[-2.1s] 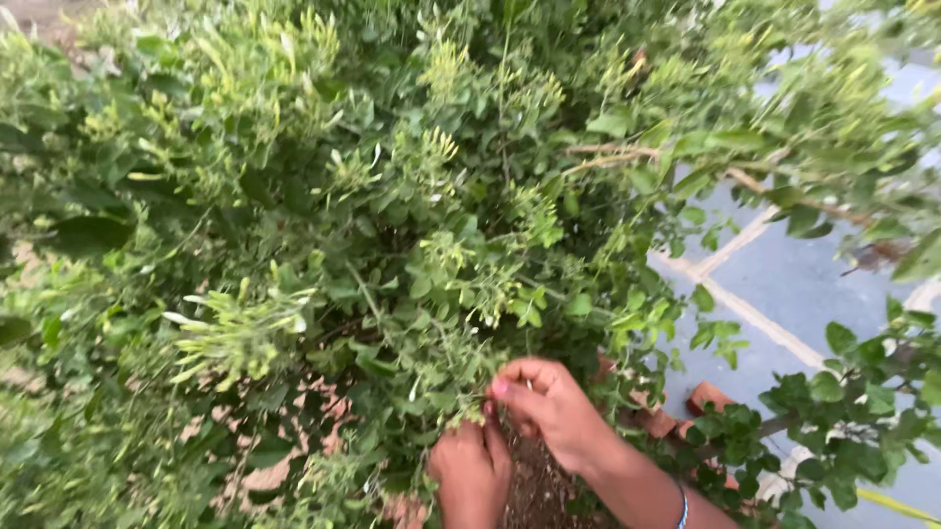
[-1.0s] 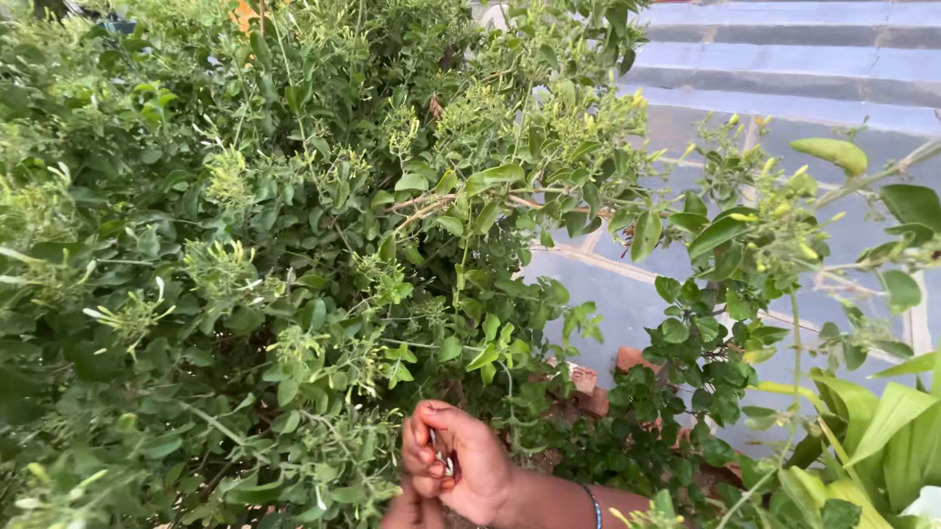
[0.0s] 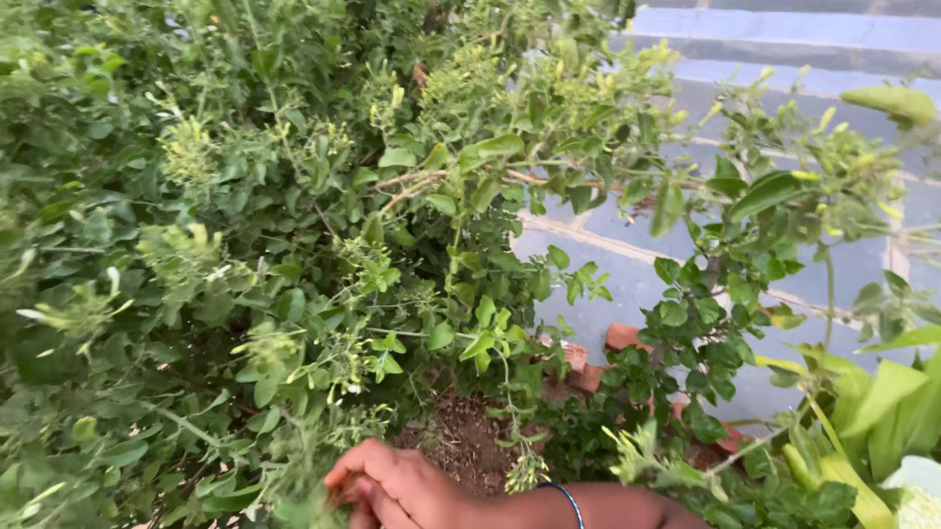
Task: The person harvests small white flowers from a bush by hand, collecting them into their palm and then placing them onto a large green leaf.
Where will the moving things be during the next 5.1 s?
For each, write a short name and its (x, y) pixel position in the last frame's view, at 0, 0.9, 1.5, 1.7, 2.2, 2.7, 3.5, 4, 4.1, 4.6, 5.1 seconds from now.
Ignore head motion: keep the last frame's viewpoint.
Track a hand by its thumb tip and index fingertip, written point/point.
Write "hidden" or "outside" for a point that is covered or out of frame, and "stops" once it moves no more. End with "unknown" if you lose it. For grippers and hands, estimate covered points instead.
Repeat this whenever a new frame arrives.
handful of small white flower buds: hidden (415, 455) (425, 443) (415, 452) (391, 474) hidden hidden hidden hidden hidden hidden
left hand: (409, 442)/(419, 440) (402, 428)/(411, 423) (415, 421)/(420, 410) (415, 435)/(422, 421) (373, 450)/(403, 445) (417, 446)/(447, 435) (410, 433)/(419, 462) (416, 429)/(425, 456) stops
right hand: (359, 479)/(338, 479) (389, 344)/(383, 320) (415, 349)/(406, 334) (397, 357)/(388, 338) (387, 363)/(388, 364) (397, 498)/(397, 480) (350, 284)/(348, 283) (325, 215)/(321, 185) (327, 217)/(325, 181) (320, 186)/(335, 177) (332, 214)/(330, 206)

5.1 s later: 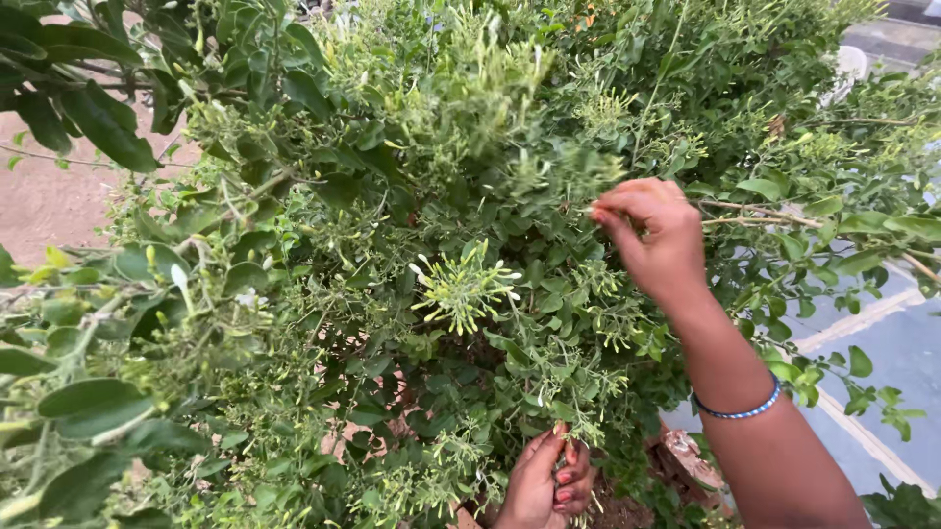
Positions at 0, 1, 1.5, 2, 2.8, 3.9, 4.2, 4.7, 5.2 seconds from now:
jasmine sprig with a large bud cluster: (465, 289) (465, 289) (474, 271) (549, 423) (555, 437) (556, 444) (561, 448) (561, 449) (566, 442)
left hand: (558, 428)/(568, 456) (511, 398)/(560, 422) (523, 414)/(545, 446) (509, 409)/(532, 422) (530, 412)/(538, 418) (531, 415)/(539, 426) (535, 419)/(544, 427) (536, 422)/(544, 432) (547, 425)/(557, 432)
right hand: (601, 208)/(603, 201) (564, 464)/(534, 441) (493, 314)/(510, 219) (556, 386)/(522, 367) (582, 432)/(586, 400) (696, 432)/(679, 432) (612, 447)/(607, 433) (664, 446)/(658, 440) (552, 501)/(560, 476)

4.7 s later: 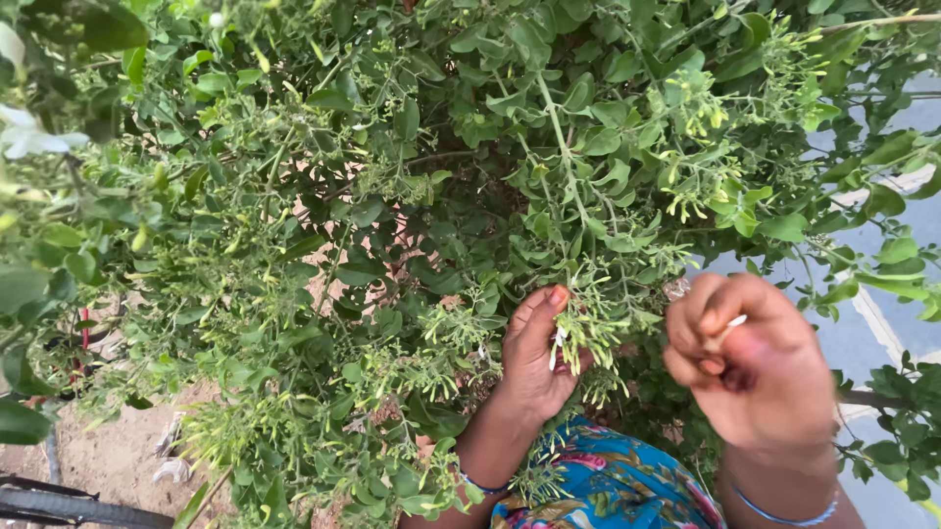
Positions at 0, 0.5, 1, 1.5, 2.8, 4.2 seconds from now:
jasmine sprig with a large bud cluster: (588, 329) (599, 328) (602, 334) (607, 317) (606, 326) (490, 77)
left hand: (556, 292)/(564, 303) (568, 294)/(579, 302) (571, 300)/(578, 308) (575, 302)/(580, 313) (571, 300)/(578, 311) (503, 302)/(529, 293)
right hand: (734, 341)/(725, 332) (574, 384)/(586, 361) (630, 387)/(622, 375) (598, 357)/(613, 347) (616, 345)/(626, 327) (579, 293)/(577, 272)

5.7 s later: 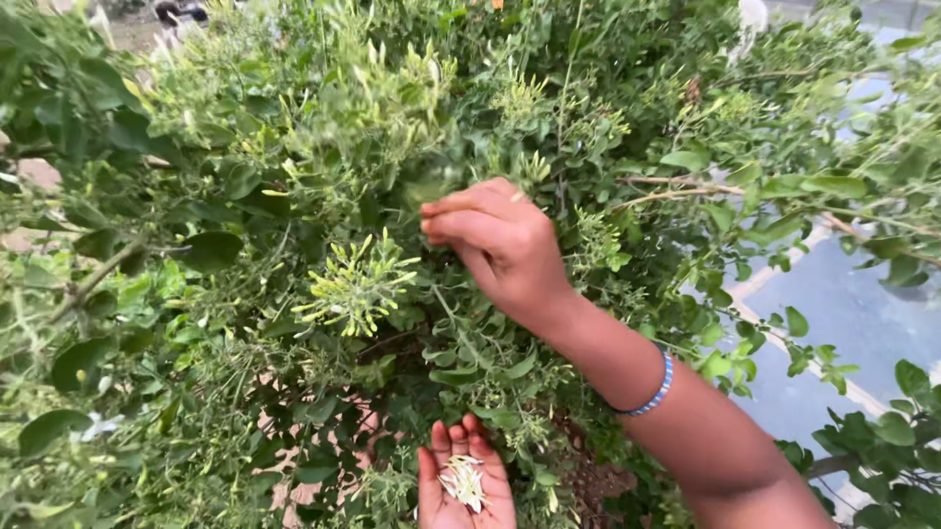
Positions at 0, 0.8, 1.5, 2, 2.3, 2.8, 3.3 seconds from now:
handful of small white flower buds: (462, 480) (450, 469) (449, 473) (453, 486) (458, 506) (425, 525) outside
left hand: (418, 451)/(440, 432) (409, 439)/(428, 403) (408, 445)/(428, 410) (413, 458)/(434, 423) (411, 481)/(429, 455) (367, 501)/(389, 481) (431, 515)/(437, 483)
right hand: (448, 230)/(434, 229) (502, 211)/(485, 203) (477, 208)/(472, 208) (462, 454)/(441, 426) (487, 447)/(461, 375) (466, 473)/(455, 381) outside/(383, 435)

